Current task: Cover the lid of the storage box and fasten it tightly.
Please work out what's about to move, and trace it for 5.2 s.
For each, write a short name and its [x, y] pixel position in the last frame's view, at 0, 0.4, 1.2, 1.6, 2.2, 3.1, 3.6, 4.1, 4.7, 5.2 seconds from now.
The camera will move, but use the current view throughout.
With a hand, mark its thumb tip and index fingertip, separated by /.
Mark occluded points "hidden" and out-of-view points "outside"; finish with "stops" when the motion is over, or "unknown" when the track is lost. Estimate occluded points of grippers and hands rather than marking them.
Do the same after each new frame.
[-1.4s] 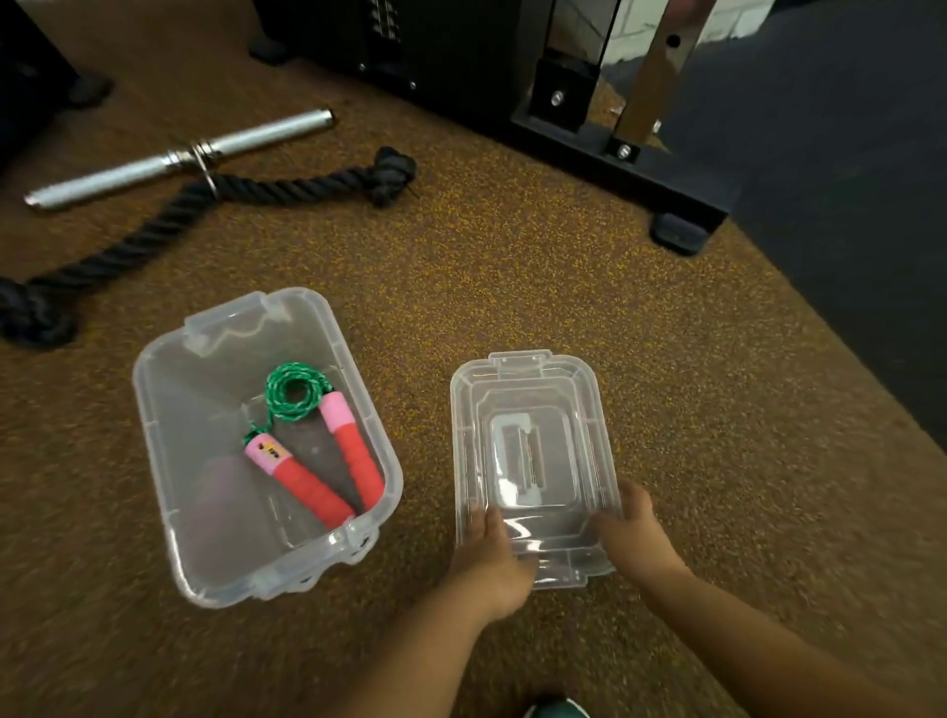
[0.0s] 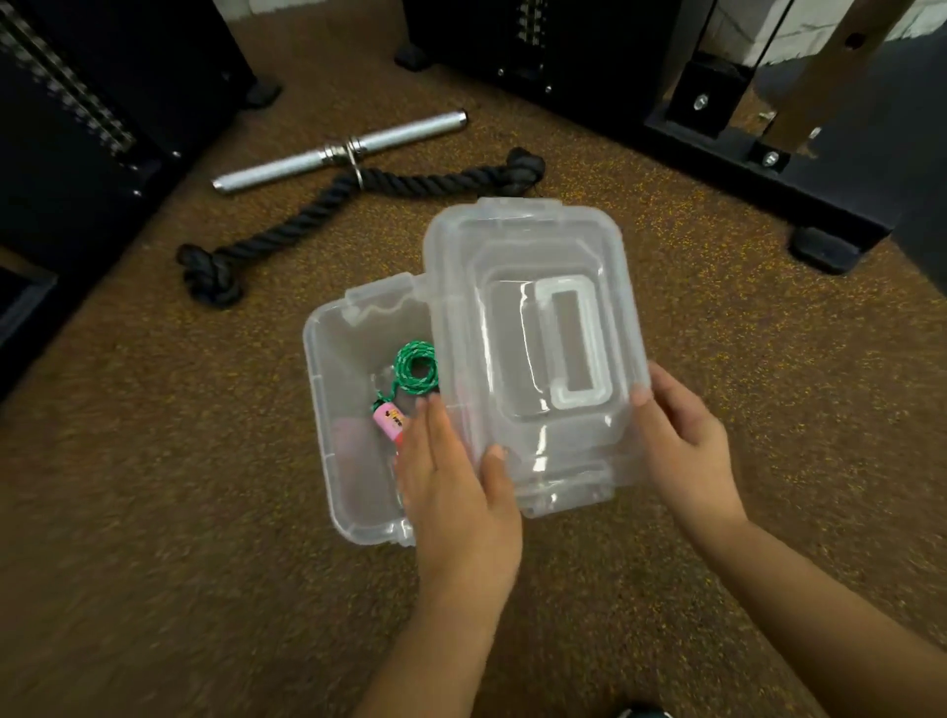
clear plastic lid with white handle: [539, 355] [397, 397] [407, 404] [413, 402] [409, 405] [409, 402] [406, 403] [394, 404] [429, 402] [429, 401]
left hand: [492, 441]/[438, 384] [350, 477]/[340, 445] [345, 474]/[348, 450] [350, 478]/[356, 479] [353, 484]/[360, 490] [434, 557]/[415, 470] [417, 548]/[418, 479] [405, 498]/[375, 425] [390, 337]/[360, 292] [395, 319]/[349, 271]
right hand: [639, 387]/[629, 356] [494, 400]/[501, 356] [503, 424]/[495, 365] [497, 424]/[496, 375] [495, 420]/[505, 372] [485, 570]/[522, 465] [469, 531]/[457, 474] [457, 434]/[448, 414] [397, 252]/[423, 277] [388, 297]/[384, 264]

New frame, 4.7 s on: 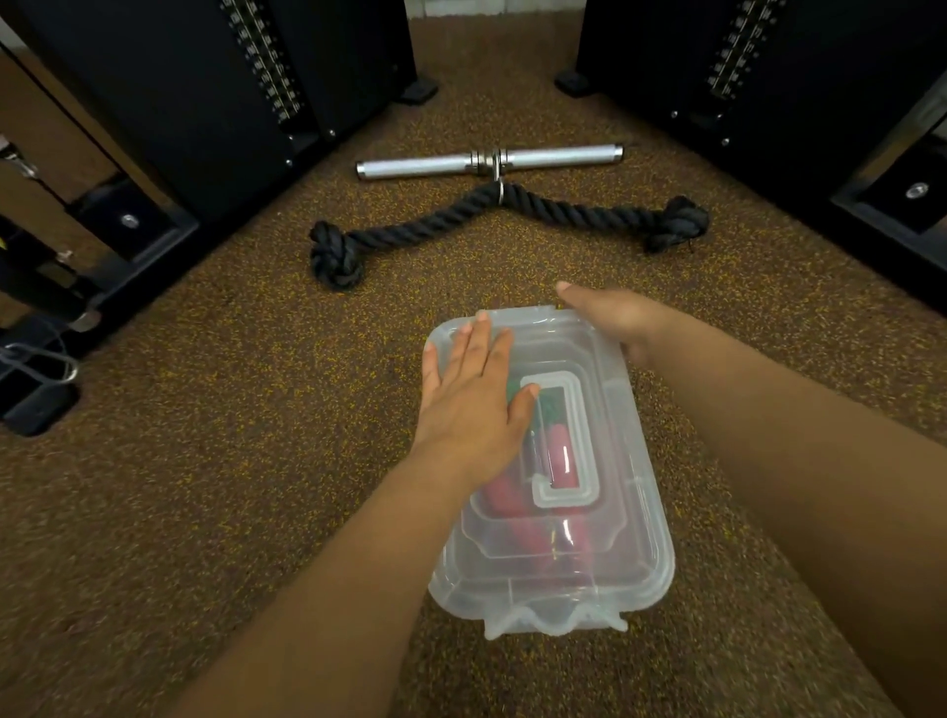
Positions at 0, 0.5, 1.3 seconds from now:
left hand: [529, 377]/[504, 319] [537, 357]/[497, 293] [555, 350]/[507, 286]
right hand: [551, 283]/[560, 314] [529, 330]/[528, 292] [539, 324]/[535, 299]

